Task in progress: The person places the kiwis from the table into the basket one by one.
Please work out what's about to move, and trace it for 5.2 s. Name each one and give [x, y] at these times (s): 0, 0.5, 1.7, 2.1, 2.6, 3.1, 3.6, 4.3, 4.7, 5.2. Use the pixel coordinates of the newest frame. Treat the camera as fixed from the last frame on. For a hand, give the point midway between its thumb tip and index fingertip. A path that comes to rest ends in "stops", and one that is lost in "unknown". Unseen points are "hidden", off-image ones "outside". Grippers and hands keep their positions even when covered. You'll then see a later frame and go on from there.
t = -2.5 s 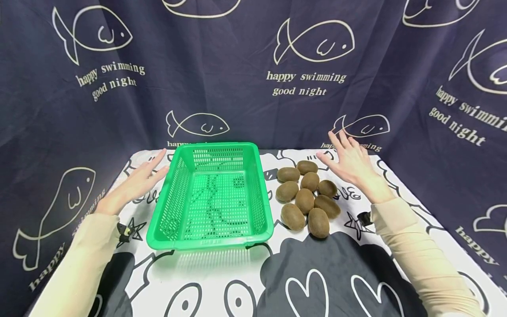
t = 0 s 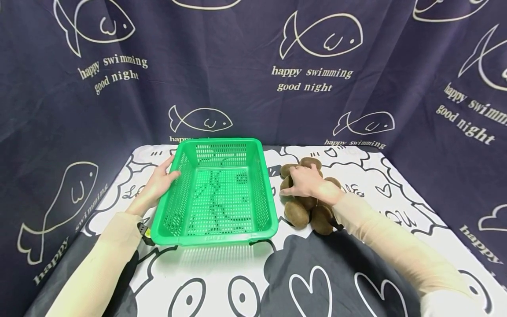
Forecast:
brown kiwi: [288, 184] [291, 170] [279, 160] [264, 165] [248, 180] [244, 192] [246, 200] stops
right hand: [291, 186] [294, 171] [281, 160] [264, 166] [248, 180] [245, 195] [247, 195] [285, 195] [297, 220] [297, 213]

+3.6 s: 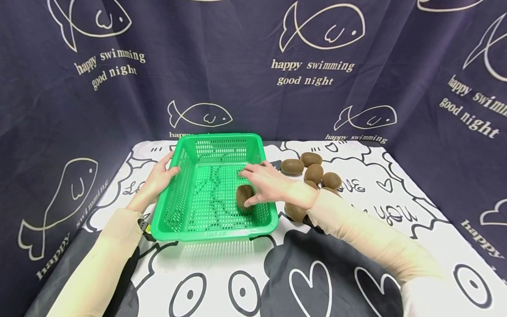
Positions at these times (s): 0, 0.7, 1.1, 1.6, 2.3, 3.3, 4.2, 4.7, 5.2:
brown kiwi: [295, 212] [295, 212] [295, 210] [293, 208] [293, 171] [285, 163] [268, 163] [256, 171] [252, 183]
right hand: [247, 191] [286, 191] [297, 216] [297, 209] [295, 171] [288, 163] [269, 163] [257, 171] [253, 184]

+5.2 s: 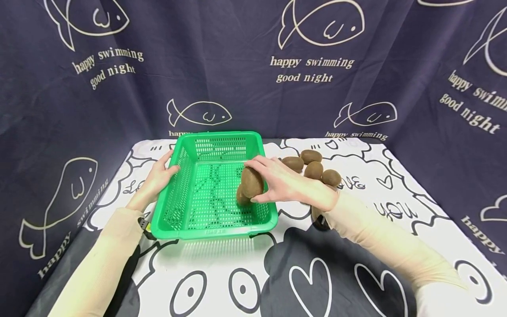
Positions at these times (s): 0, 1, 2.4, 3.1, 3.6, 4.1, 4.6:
brown kiwi: [252, 181] [252, 202] [222, 219] stops
brown kiwi: [319, 216] [319, 216] [319, 216] [321, 212] [319, 208] [313, 187] [301, 170]
right hand: [252, 183] [252, 202] [321, 209] [326, 214] [326, 210] [317, 189] [304, 170]

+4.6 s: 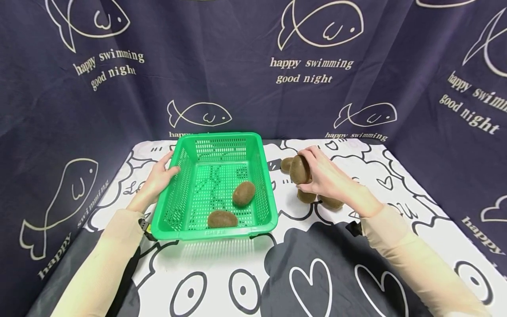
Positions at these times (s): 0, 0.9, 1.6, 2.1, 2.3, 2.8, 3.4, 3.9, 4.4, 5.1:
brown kiwi: [300, 170] [287, 164] [269, 160] [256, 161] [254, 161] [244, 164] stops
right hand: [304, 171] [291, 165] [270, 161] [258, 161] [256, 162] [259, 157] [294, 165] [306, 189] stops

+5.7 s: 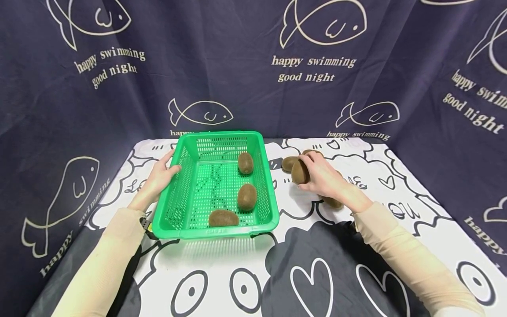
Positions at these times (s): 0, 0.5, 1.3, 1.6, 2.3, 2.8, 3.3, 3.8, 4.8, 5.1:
brown kiwi: [300, 172] [298, 161] [289, 159] [283, 158] [270, 156] [260, 158] [228, 179] stops
right hand: [304, 171] [301, 161] [292, 159] [286, 157] [272, 156] [262, 158] [262, 155] [290, 150] [335, 193] [334, 197]

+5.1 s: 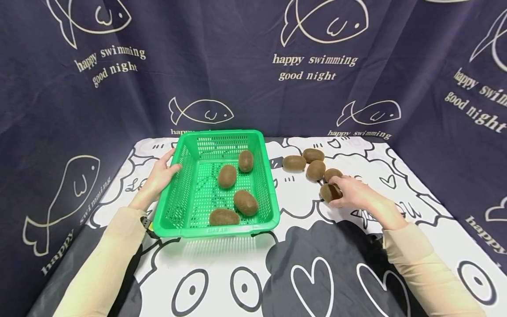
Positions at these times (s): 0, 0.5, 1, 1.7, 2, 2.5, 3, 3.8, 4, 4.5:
brown kiwi: [330, 194] [328, 197] [325, 198] [321, 200] [314, 192] [304, 167] [299, 162] [280, 156] [275, 156] [260, 160]
right hand: [335, 196] [334, 198] [331, 201] [325, 201] [318, 192] [307, 168] [302, 162] [283, 156] [277, 156] [262, 160]

